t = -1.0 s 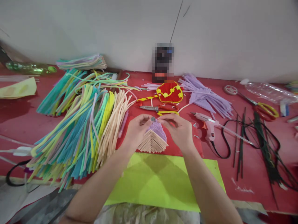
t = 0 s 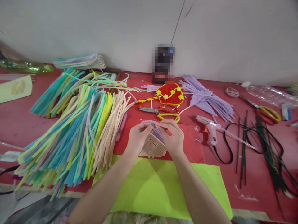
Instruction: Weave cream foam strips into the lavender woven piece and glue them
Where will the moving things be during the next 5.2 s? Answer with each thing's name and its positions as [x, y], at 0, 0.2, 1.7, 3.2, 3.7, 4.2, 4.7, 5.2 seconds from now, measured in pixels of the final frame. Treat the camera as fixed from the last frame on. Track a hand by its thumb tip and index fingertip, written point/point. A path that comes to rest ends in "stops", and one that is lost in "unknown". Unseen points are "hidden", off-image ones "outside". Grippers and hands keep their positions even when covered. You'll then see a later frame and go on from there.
left hand: [155, 125]/[154, 126] [154, 127]/[155, 127] [140, 123]/[144, 121] [141, 125]/[142, 123] [140, 124]/[142, 123] [145, 125]/[145, 120] [146, 122]/[147, 123] [148, 124]/[147, 122]
right hand: [160, 125]/[154, 126] [160, 124]/[157, 126] [201, 117]/[194, 121] [192, 118]/[189, 115] [189, 119]/[185, 116] [172, 121]/[171, 115] [162, 125]/[161, 125] [159, 130]/[158, 131]

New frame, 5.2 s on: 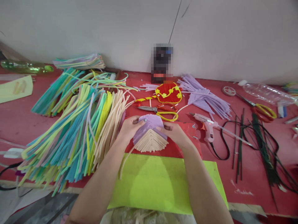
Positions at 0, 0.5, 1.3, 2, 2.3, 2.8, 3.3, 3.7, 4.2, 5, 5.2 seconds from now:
lavender and cream woven piece: [151, 133] [153, 126] [159, 117] [162, 113] [164, 121] [162, 114] [158, 128] [164, 125] [167, 122] stops
left hand: [147, 121]/[145, 120] [152, 127]/[149, 124] [129, 110]/[143, 118] [152, 121]/[151, 117] [154, 127]/[153, 123] [145, 115]/[146, 113] [151, 121]/[151, 119] [142, 115]/[146, 117] [153, 127]/[153, 129] [138, 114]/[138, 116] [143, 116]/[145, 117]
right hand: [157, 127]/[156, 128] [160, 125]/[160, 126] [167, 122]/[167, 117] [166, 119]/[167, 115] [180, 115]/[174, 115] [169, 117]/[170, 113] [165, 123]/[163, 120] [170, 118]/[169, 116] [173, 116]/[172, 114] stops

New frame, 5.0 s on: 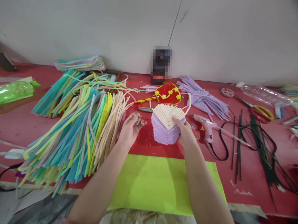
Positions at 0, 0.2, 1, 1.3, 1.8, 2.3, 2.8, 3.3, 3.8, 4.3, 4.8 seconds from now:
lavender and cream woven piece: [167, 123] [167, 123] [165, 123] [165, 123] [165, 124] [164, 125] [163, 124] [161, 126] [156, 128] stops
left hand: [138, 115]/[138, 117] [143, 117]/[145, 118] [148, 122]/[149, 122] [147, 121]/[148, 122] [146, 122]/[147, 122] [139, 118]/[141, 120] [138, 116]/[141, 118] [145, 119]/[145, 120] [144, 117]/[141, 122] [150, 121]/[149, 119] [150, 123]/[149, 120]
right hand: [173, 117]/[172, 115] [173, 117]/[172, 115] [170, 118]/[170, 116] [170, 118]/[170, 116] [169, 118]/[170, 116] [169, 118]/[170, 116] [168, 120]/[168, 117] [165, 122]/[166, 118] [166, 121]/[164, 118] [168, 119]/[166, 116] [170, 118]/[168, 119]

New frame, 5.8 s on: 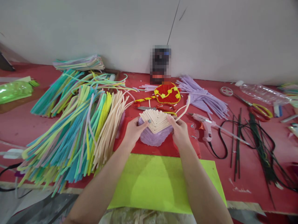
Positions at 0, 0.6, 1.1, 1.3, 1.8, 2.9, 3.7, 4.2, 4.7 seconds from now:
lavender and cream woven piece: [156, 126] [155, 127] [155, 125] [154, 125] [155, 128] [152, 131] stops
cream foam strip: hidden hidden hidden hidden hidden [143, 111] [164, 126] [167, 118] [160, 125]
left hand: [149, 121]/[148, 120] [149, 120]/[147, 118] [152, 124]/[148, 118] [149, 120]/[148, 117] [143, 118]/[142, 115] [137, 117]/[138, 116] [149, 128]/[153, 127] [150, 122]/[150, 119] [157, 125]/[155, 124]
right hand: [169, 116]/[167, 119] [178, 115]/[176, 117] [172, 118]/[171, 120] [169, 120]/[169, 121] [167, 121]/[168, 121] [166, 122]/[164, 121] [182, 117]/[180, 120] [178, 118]/[176, 119] [164, 123]/[163, 122]

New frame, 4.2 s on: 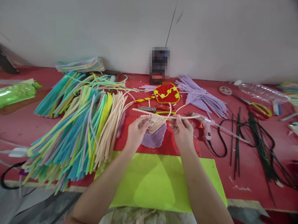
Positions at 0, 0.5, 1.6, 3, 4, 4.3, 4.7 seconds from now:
cream foam strip: [166, 117] [159, 124] [163, 134] [153, 134] stops
left hand: [150, 122]/[150, 119] [156, 124]/[154, 124] [164, 133]/[161, 133] [142, 133]/[145, 130] [155, 148]/[155, 133] [153, 146]/[151, 131] [154, 148]/[155, 134]
right hand: [177, 117]/[176, 118] [163, 122]/[162, 121] [166, 124]/[165, 127] [164, 122]/[163, 125] [161, 123]/[162, 127] stops

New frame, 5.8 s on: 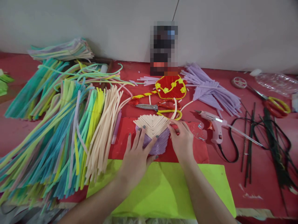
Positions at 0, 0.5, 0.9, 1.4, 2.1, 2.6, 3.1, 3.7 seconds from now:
left hand: [154, 154]/[156, 138] [153, 154]/[156, 138] [154, 156]/[158, 140] [151, 157]/[157, 141] [150, 156]/[157, 142] [151, 156]/[157, 142] [150, 157]/[157, 142] [148, 147]/[152, 132]
right hand: [170, 125]/[168, 120] [170, 126]/[169, 122] [171, 128]/[170, 126] [176, 122]/[174, 119] [173, 112]/[166, 106] [174, 109]/[167, 102] [175, 108]/[167, 101] [180, 126]/[179, 124]

